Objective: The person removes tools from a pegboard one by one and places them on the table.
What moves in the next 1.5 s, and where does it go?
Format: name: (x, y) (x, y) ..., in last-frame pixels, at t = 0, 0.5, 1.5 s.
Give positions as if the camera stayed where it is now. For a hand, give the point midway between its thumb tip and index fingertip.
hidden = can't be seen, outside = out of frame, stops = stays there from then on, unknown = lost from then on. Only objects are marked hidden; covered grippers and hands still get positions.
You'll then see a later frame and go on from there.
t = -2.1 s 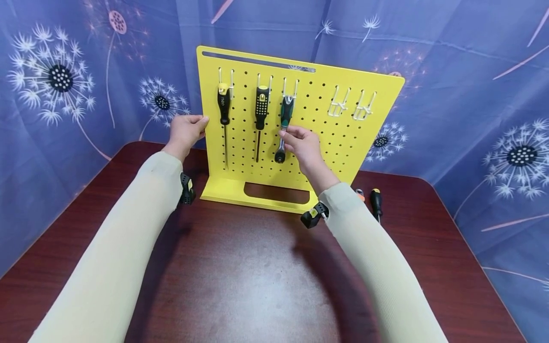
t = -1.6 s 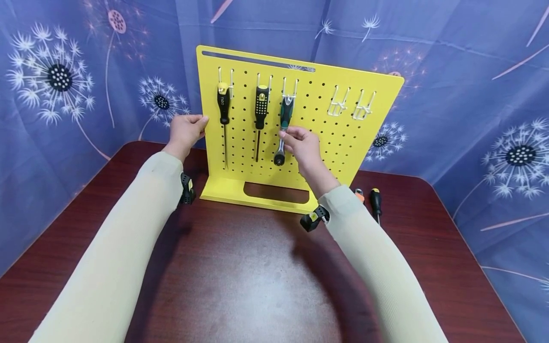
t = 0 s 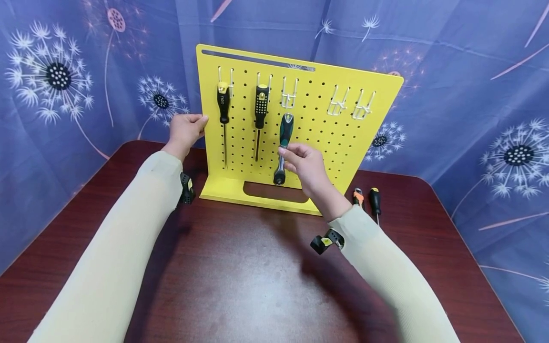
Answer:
green-handled ratchet wrench: (283, 147) (294, 166) (348, 183)
right hand: (282, 150) (294, 168) (347, 185)

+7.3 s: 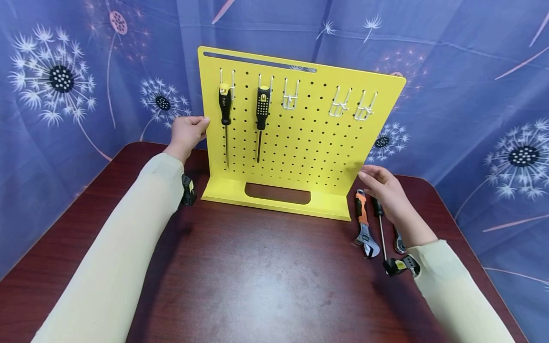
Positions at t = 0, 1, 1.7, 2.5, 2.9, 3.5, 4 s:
right hand: (364, 167) (295, 136) (271, 124) (263, 121) (261, 123) stops

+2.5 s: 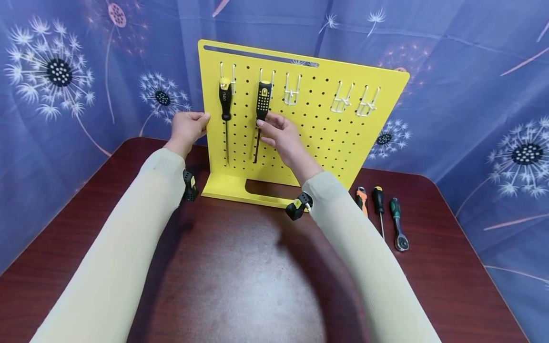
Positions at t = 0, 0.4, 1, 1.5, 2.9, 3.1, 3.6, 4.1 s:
black screwdriver with yellow-dotted handle: (261, 119) (263, 119) (260, 121) (260, 124) (278, 153) (292, 163) (331, 174) (364, 187)
right hand: (264, 117) (262, 119) (261, 120) (261, 123) (280, 154) (294, 162) (335, 176) (365, 188)

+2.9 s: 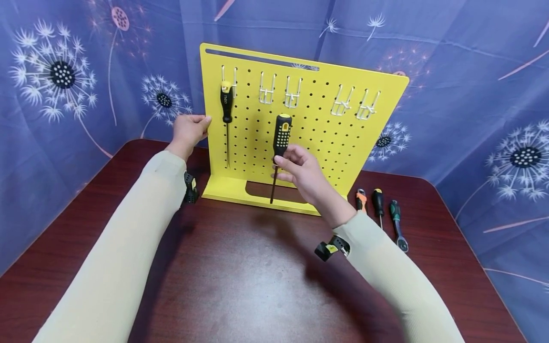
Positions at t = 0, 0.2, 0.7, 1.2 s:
black screwdriver with yellow-dotted handle: (279, 155) (292, 165) (331, 176) (364, 189)
right hand: (280, 155) (294, 164) (335, 178) (365, 190)

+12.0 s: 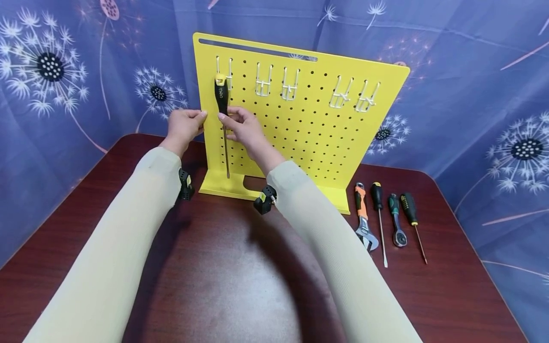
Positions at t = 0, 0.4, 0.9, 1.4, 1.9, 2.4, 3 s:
long black screwdriver with yellow cap: (223, 120) (220, 123) (218, 124) (225, 130) (253, 147) (300, 165) (358, 181)
right hand: (223, 111) (220, 114) (219, 115) (226, 118) (254, 139) (302, 157) (357, 170)

